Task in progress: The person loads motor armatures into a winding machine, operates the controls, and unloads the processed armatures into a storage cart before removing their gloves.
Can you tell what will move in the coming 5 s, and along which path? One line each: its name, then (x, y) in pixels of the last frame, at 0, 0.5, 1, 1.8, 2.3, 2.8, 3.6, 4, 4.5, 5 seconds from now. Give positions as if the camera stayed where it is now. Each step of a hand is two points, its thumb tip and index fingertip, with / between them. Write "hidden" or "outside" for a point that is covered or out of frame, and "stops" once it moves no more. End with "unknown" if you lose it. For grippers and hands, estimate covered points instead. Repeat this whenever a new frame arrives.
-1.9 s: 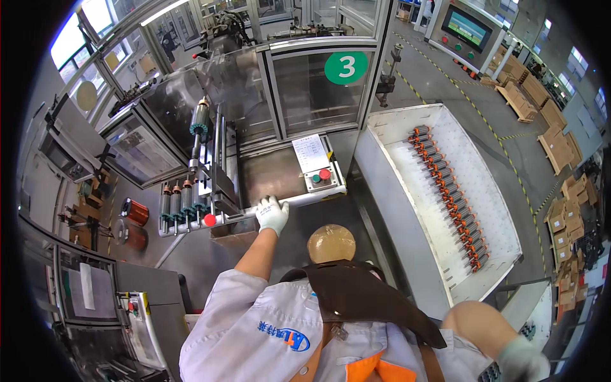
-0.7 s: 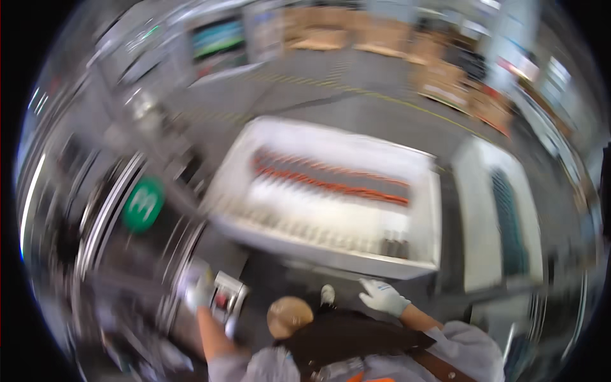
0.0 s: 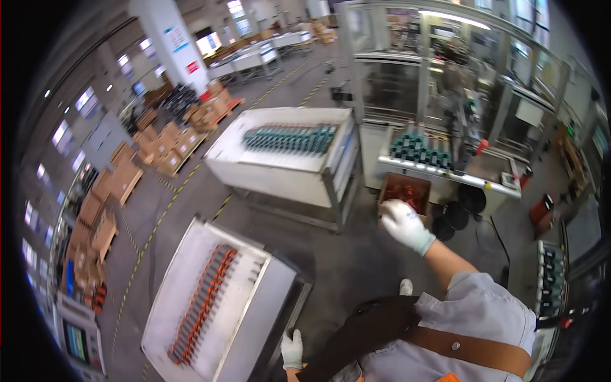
left hand: (296, 331)/(293, 329) (422, 189)/(414, 184) (523, 146)/(519, 140) (513, 149)/(507, 150) stops
right hand: (388, 218)/(387, 206) (471, 137)/(468, 139) (458, 156)/(455, 147) (465, 155)/(465, 144) (462, 161)/(463, 150) (461, 158)/(462, 147) (463, 152)/(464, 143) stops

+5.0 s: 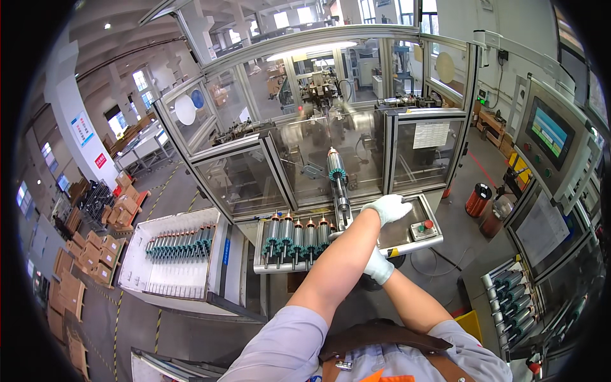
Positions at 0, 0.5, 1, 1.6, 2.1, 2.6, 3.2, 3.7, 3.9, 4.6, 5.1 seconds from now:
left hand: (412, 207)/(403, 211) (414, 208)/(407, 207) (392, 208)/(385, 210) (384, 215)/(375, 220) (384, 207)/(376, 216) (385, 207)/(378, 217) (379, 208)/(377, 212) (379, 207)/(378, 211) (386, 204)/(382, 209) (386, 210)/(379, 222) (382, 206)/(377, 213)
right hand: (339, 258)/(341, 240) (340, 253)/(337, 237) (331, 220)/(318, 223) (320, 243)/(316, 240) (323, 248)/(322, 240) (335, 249)/(322, 239) (328, 244)/(323, 238) (331, 248)/(324, 241) (338, 240)/(332, 230) (320, 250)/(315, 245) (339, 252)/(332, 243)

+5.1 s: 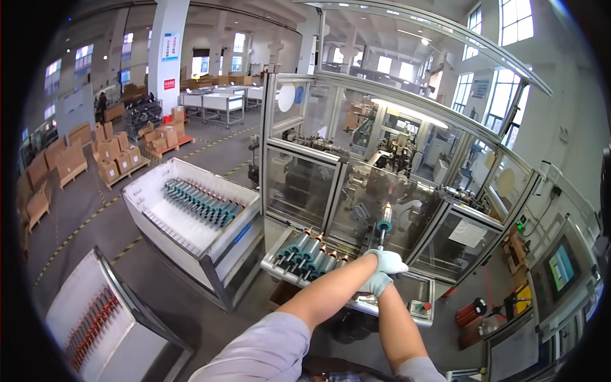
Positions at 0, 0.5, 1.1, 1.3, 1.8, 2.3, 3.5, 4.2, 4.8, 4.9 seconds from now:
right hand: (344, 289)/(342, 279) (341, 286)/(338, 268) (332, 264)/(329, 254) (343, 278)/(339, 268) (346, 258)/(332, 256) (331, 277)/(326, 264) (327, 273)/(330, 257) (340, 294)/(334, 285) (331, 285)/(326, 277) (328, 280)/(323, 271)

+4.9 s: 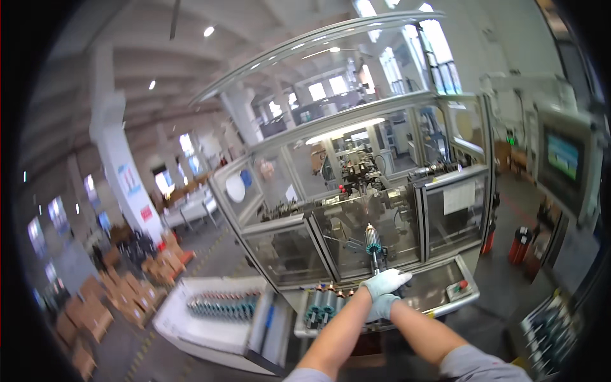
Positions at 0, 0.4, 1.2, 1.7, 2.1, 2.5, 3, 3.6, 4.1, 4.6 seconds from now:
right hand: (355, 318)/(349, 313) (345, 319)/(342, 311) (356, 322)/(354, 315) (380, 314)/(372, 305) (371, 316)/(362, 309) (354, 314)/(349, 309) (348, 318)/(345, 311) (361, 321)/(356, 314) (363, 313)/(347, 314) (354, 319)/(348, 311)

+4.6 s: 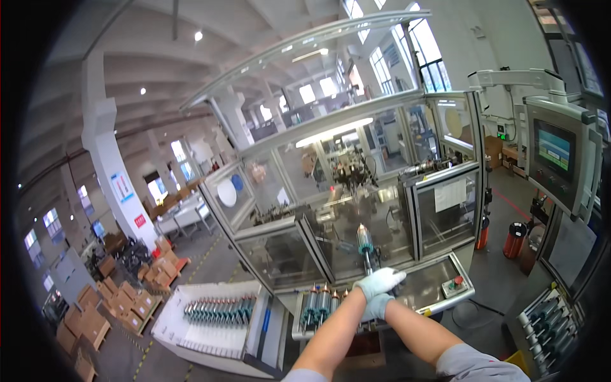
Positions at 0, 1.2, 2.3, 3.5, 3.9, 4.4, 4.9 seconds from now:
right hand: (350, 320)/(344, 312) (363, 294)/(351, 302) (341, 323)/(336, 314) (355, 318)/(353, 313) (358, 319)/(357, 317) (365, 318)/(362, 314) (355, 318)/(353, 317)

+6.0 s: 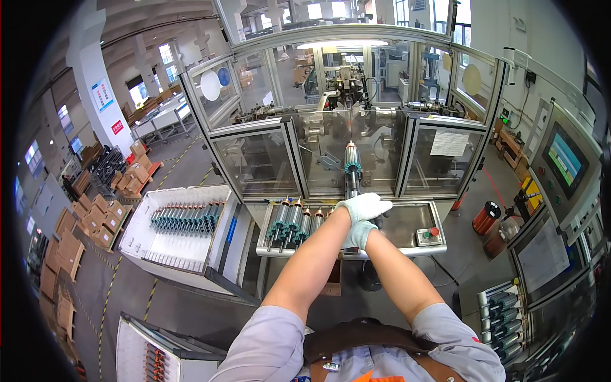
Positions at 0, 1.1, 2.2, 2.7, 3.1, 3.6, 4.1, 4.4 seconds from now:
right hand: (330, 242)/(329, 235) (323, 219)/(313, 231) (337, 223)/(324, 211) (335, 214)/(317, 214) (331, 211)/(312, 218) (325, 240)/(325, 232) (324, 242)/(323, 235) (323, 246)/(324, 238)

